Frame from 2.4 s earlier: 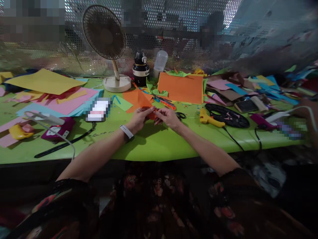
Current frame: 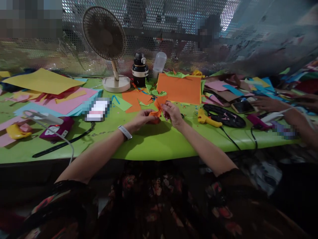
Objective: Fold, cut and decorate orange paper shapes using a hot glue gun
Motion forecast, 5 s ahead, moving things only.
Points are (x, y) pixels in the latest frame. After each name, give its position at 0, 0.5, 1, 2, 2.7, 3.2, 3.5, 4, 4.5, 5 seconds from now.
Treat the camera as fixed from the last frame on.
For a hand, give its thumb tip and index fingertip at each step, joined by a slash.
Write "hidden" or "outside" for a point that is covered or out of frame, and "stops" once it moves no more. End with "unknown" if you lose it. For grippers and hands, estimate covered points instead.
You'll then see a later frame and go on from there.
folded orange paper shape: (158, 110) (155, 103) (151, 103) (151, 108) (151, 106) stops
left hand: (159, 118)/(158, 116) (145, 102)/(144, 103) (149, 103)/(149, 106) (150, 109)/(148, 112) (152, 109)/(151, 111) (151, 108)/(152, 110) (153, 107)/(153, 111) (154, 111)/(153, 112) stops
right hand: (161, 105)/(163, 109) (163, 104)/(163, 110) (155, 111)/(155, 118) (155, 119)/(149, 117) (154, 114)/(156, 117) (156, 112)/(158, 115) stops

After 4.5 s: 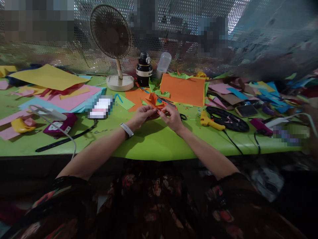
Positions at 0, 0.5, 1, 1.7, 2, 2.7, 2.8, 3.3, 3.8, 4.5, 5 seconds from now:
right hand: (159, 112)/(161, 114) (159, 112)/(161, 114) (160, 112)/(161, 114) (156, 116)/(159, 117) (156, 117)/(159, 118) (155, 117)/(159, 118) (155, 116)/(159, 117) (159, 106)/(161, 111) (155, 110)/(158, 114) (161, 106)/(161, 115) (157, 111)/(160, 116)

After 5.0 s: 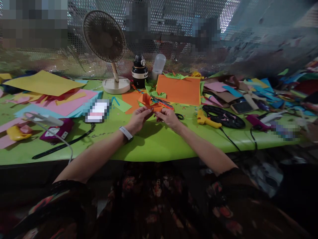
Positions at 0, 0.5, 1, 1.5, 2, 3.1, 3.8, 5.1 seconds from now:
folded orange paper shape: (151, 104) (151, 104) (158, 110) (156, 111) (153, 113) (146, 116) (149, 120) (150, 115)
left hand: (153, 110)/(149, 111) (154, 111)/(152, 110) (154, 115)/(153, 113) (154, 112)/(152, 115) (152, 114)/(151, 115) (140, 116)/(140, 114) (148, 110)/(150, 108) (145, 115)/(142, 118)
right hand: (154, 112)/(157, 117) (155, 113)/(156, 116) (157, 110)/(162, 116) (156, 111)/(159, 116) (161, 110)/(159, 110) (151, 121)/(153, 118) (159, 108)/(157, 108) (160, 116)/(159, 111)

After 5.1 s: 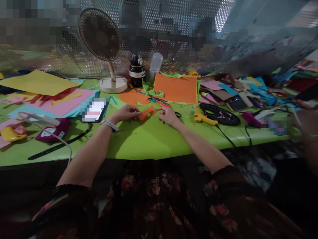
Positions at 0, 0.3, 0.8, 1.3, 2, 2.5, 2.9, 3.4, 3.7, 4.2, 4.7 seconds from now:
thin blue paper strip: (114, 100) (114, 100) (114, 100) (114, 100) (114, 100) (124, 98) (133, 95) (151, 110) (145, 105) (142, 110) (147, 116)
black-handled scissors: (177, 114) (177, 114) (177, 114) (177, 114) (177, 114) (177, 114) (177, 114) (177, 114) (171, 114) (174, 112) (153, 109)
left hand: (142, 114)/(140, 116) (141, 118)/(139, 117) (138, 117)/(138, 116) (138, 117)/(138, 118) (143, 115)/(139, 119) (143, 116)/(141, 118) (138, 101)/(136, 106) (150, 112)/(150, 112) (146, 108)/(143, 107) (142, 112)/(141, 112) (148, 118)/(146, 116)

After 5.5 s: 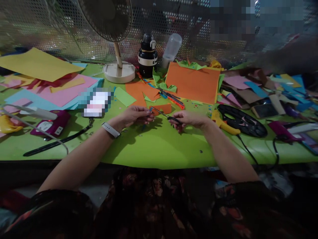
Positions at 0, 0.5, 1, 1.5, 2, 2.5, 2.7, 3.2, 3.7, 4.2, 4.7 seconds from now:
black-handled scissors: (167, 116) (169, 122) stops
right hand: (168, 123)/(172, 124) (170, 128)/(172, 128) (171, 130)/(173, 130) (170, 130)/(172, 130) (169, 129)/(173, 130) (169, 129)/(173, 130) (169, 129)/(174, 130) (170, 126)/(173, 130) (170, 128)/(173, 131) stops

